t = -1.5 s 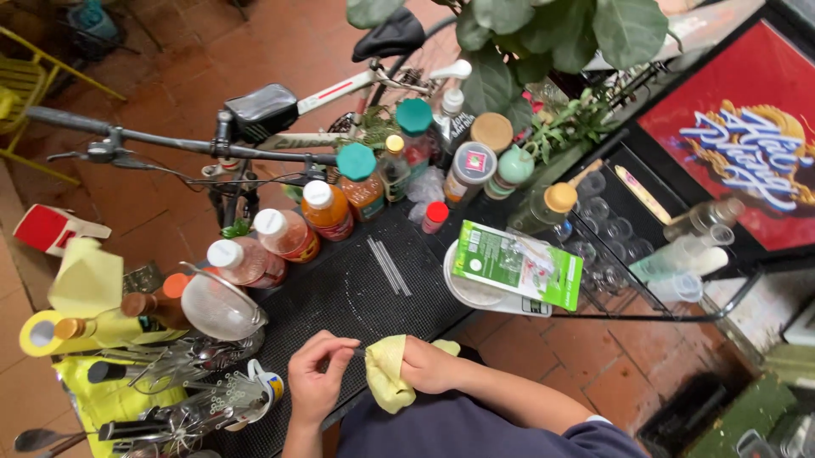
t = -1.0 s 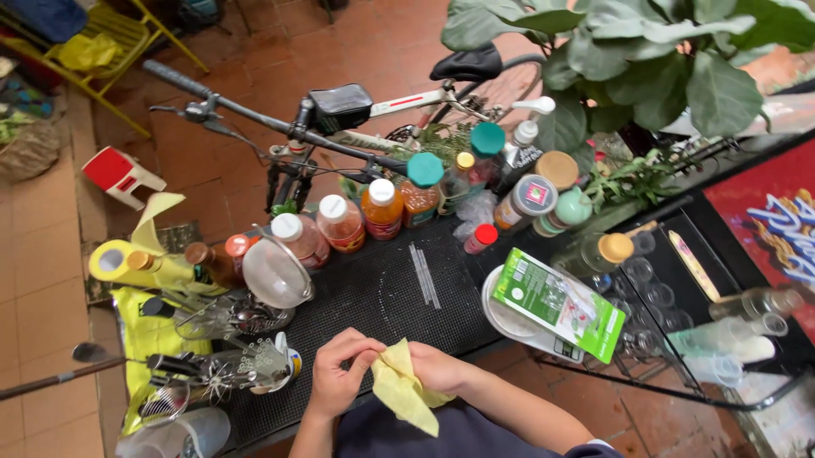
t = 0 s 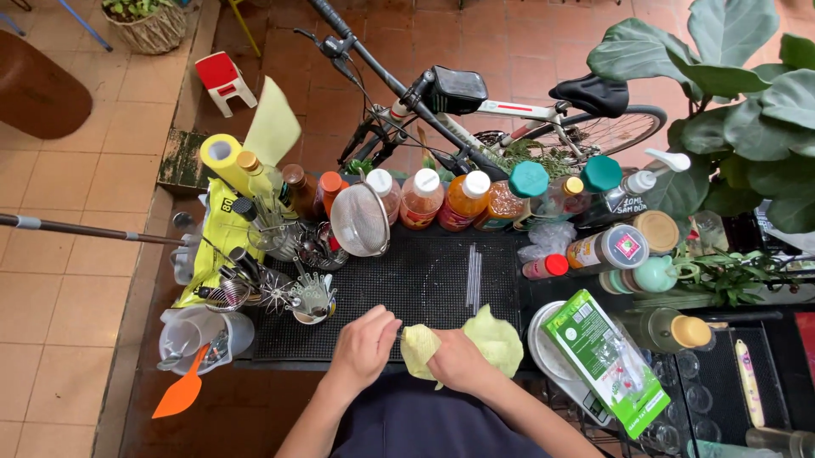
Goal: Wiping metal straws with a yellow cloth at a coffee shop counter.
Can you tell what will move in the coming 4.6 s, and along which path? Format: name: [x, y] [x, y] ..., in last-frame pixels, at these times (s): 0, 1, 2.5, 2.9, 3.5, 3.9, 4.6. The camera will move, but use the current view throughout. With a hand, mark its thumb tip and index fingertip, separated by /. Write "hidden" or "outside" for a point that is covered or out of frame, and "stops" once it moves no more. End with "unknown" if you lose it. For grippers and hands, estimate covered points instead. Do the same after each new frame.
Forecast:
yellow cloth: [461, 346] [419, 381] [397, 357] [402, 371] [394, 351] [440, 333] [471, 350]
thin shiny straw: [400, 333] [374, 350] [347, 334] [377, 337] hidden hidden [417, 271]
left hand: [395, 320]/[387, 328] [336, 327]/[348, 325] [294, 313]/[300, 306] [354, 318]/[355, 317] [375, 323]/[374, 316] [390, 308]/[388, 302] [392, 266]/[390, 267]
right hand: [422, 351]/[422, 345] [408, 367]/[396, 370] [388, 347]/[375, 348] [396, 350]/[383, 355] [388, 334]/[383, 332] [411, 333]/[408, 325] [480, 349]/[467, 342]

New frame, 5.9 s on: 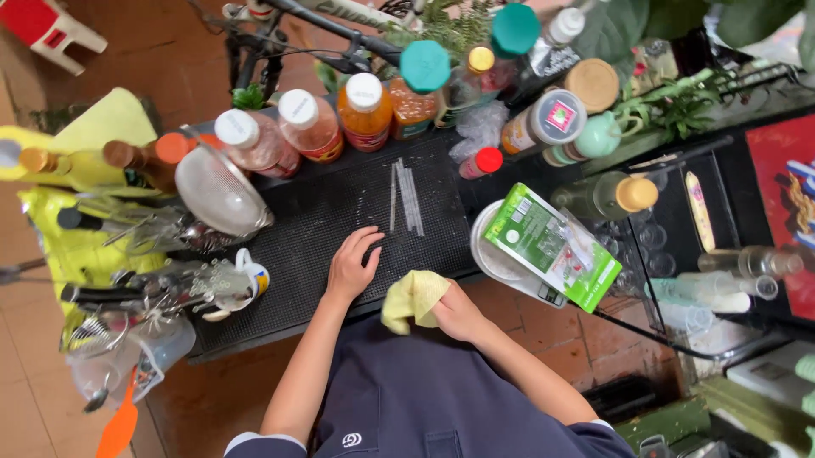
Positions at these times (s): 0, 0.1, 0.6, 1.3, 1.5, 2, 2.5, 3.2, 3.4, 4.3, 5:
yellow cloth: [414, 299] [400, 294] [374, 286] [345, 301] [347, 298] [371, 292] [421, 266] [383, 281] [365, 271] [370, 279] [449, 245]
long shiny straw: hidden hidden hidden [220, 300] [228, 318] [362, 270] [382, 305] [311, 326] [288, 325] hidden [410, 285]
left hand: [379, 250]/[380, 236] [368, 256]/[367, 242] [267, 305]/[244, 289] [274, 300]/[226, 282] [277, 330]/[226, 299] [356, 361]/[350, 354] [361, 355]/[363, 348] [274, 361]/[281, 356] [245, 363]/[252, 359] [292, 358]/[298, 352] [383, 310]/[393, 306]
right hand: [420, 295]/[407, 289] [414, 292]/[400, 287] [372, 294]/[358, 285] [348, 308]/[333, 294] [352, 297]/[336, 287] [388, 278]/[365, 278] [428, 253]/[407, 240] [384, 262]/[369, 251] [359, 259]/[350, 245] [363, 281]/[356, 257] [472, 241]/[457, 219]

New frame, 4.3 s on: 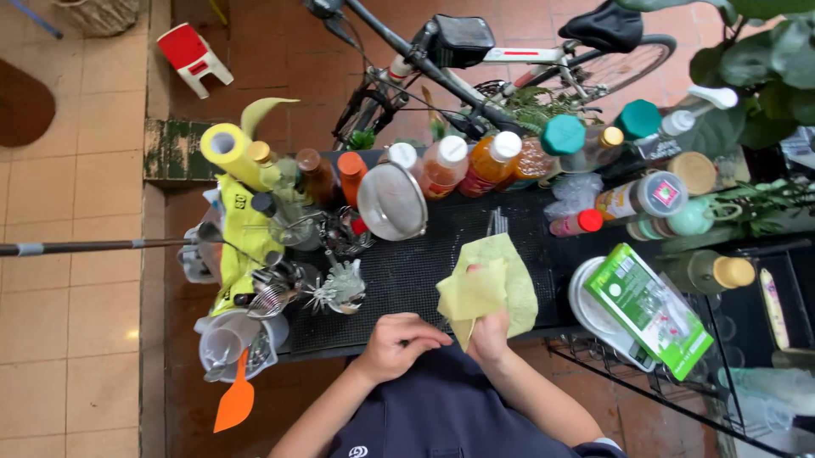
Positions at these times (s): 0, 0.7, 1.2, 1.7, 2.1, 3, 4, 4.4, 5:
yellow cloth: [486, 288] [564, 267] [589, 256] [580, 268] [566, 271] [524, 268] [525, 287] [534, 283] [564, 291]
long shiny straw: hidden [532, 296] [553, 298] [532, 295] [515, 298] [506, 286] [543, 300] [507, 299] [507, 305]
left hand: [437, 340]/[443, 335] [514, 312]/[523, 310] [536, 314]/[531, 292] [522, 309]/[523, 298] [500, 303]/[505, 314] [501, 299]/[499, 292] [504, 307]/[507, 314] [493, 304]/[489, 297] [484, 309]/[482, 300]
right hand: [481, 288]/[474, 267] [589, 265]/[572, 246] [615, 258]/[596, 239] [605, 271]/[585, 245] [562, 282]/[562, 262] [532, 285]/[533, 267] [511, 311]/[508, 294] [535, 296]/[528, 286] [546, 304]/[535, 295]

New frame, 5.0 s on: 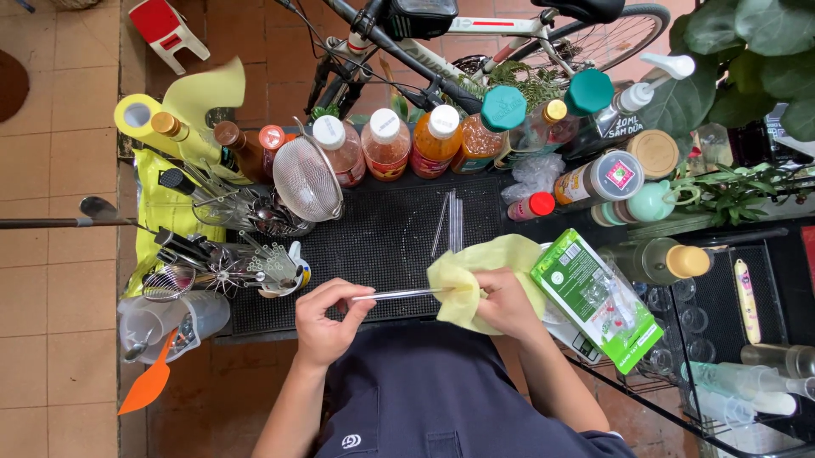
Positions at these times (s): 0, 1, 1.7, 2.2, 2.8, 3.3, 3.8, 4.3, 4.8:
yellow cloth: [474, 282] [443, 318] [447, 367] [442, 362] [384, 322] [351, 308] [362, 349] [348, 355] [326, 324]
long shiny straw: [405, 294] hidden [402, 323] [414, 316] [352, 305] [294, 294] [307, 317] [303, 316] [298, 315]
left hand: [371, 297]/[369, 288] [403, 310]/[400, 302] [377, 311]/[373, 305] [407, 316]/[409, 306] [352, 303]/[344, 302] [259, 284]/[255, 284] [237, 298]/[256, 298] [272, 316]/[284, 314] [277, 304]/[265, 304]
right hand: [454, 295]/[444, 285] [416, 327]/[403, 310] [437, 338]/[422, 340] [438, 336]/[422, 333] [376, 322]/[364, 310] [354, 323]/[332, 312] [351, 322]/[341, 326] [335, 322]/[329, 323] [331, 325]/[320, 312]

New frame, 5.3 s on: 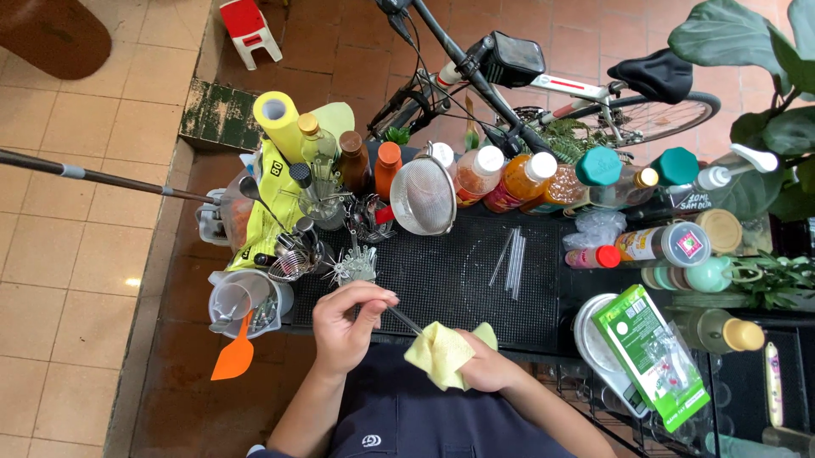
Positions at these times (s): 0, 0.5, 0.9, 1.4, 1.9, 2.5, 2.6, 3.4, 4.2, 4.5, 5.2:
yellow cloth: [443, 352] [451, 361] [430, 354] [439, 339] [440, 374] [424, 365] [426, 350] [361, 369] [374, 373] [434, 355] [551, 280]
long shiny straw: [407, 322] [430, 313] [425, 316] [417, 321] hidden hidden hidden [327, 347] hidden hidden [493, 313]
left hand: [382, 295]/[383, 291] [417, 299]/[423, 295] [431, 310]/[432, 306] [418, 319]/[405, 311] [384, 375]/[381, 380] [401, 363]/[395, 353] [399, 351]/[384, 340] [301, 335]/[307, 333] [343, 348]/[341, 338] [404, 362]/[413, 327] [482, 317]/[480, 320]
right hand: [438, 357]/[425, 354] [446, 326]/[430, 332] [438, 328]/[425, 322] [438, 348]/[424, 332] [434, 395]/[420, 390] [421, 374]/[404, 360] [424, 366]/[409, 346] [365, 379]/[349, 366] [380, 376]/[364, 365] [448, 339]/[439, 329] [576, 289]/[559, 270]

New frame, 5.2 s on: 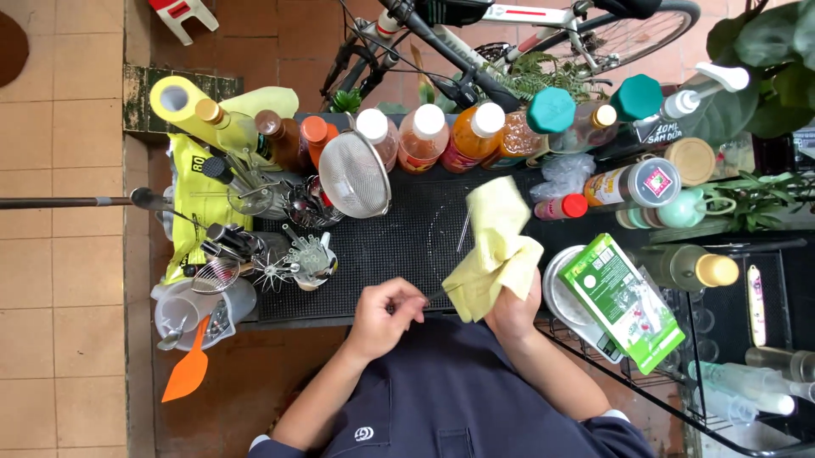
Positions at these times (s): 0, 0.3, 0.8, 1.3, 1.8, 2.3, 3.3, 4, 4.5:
yellow cloth: [494, 252] [481, 256] [446, 290] [515, 284] [480, 297] [438, 312] [474, 285] [441, 281] [490, 276]
long shiny straw: [436, 296] [426, 283] [465, 288] [445, 293] [431, 308] [480, 313] [423, 312] [451, 300] [420, 305]
left hand: [424, 303]/[423, 306] [422, 289]/[411, 287] [424, 300]/[410, 298] [419, 297]/[418, 290] [404, 307]/[409, 325] [430, 319]/[415, 319] [393, 319]/[393, 325] [409, 320]/[398, 312] [388, 315]/[377, 307]
right hand: [520, 259]/[502, 240] [483, 272]/[477, 251] [429, 301]/[427, 284] [513, 280]/[501, 263] [507, 288]/[488, 282] [430, 318]/[427, 309] [496, 276]/[470, 268] [425, 312]/[424, 297] [502, 282]/[493, 259]

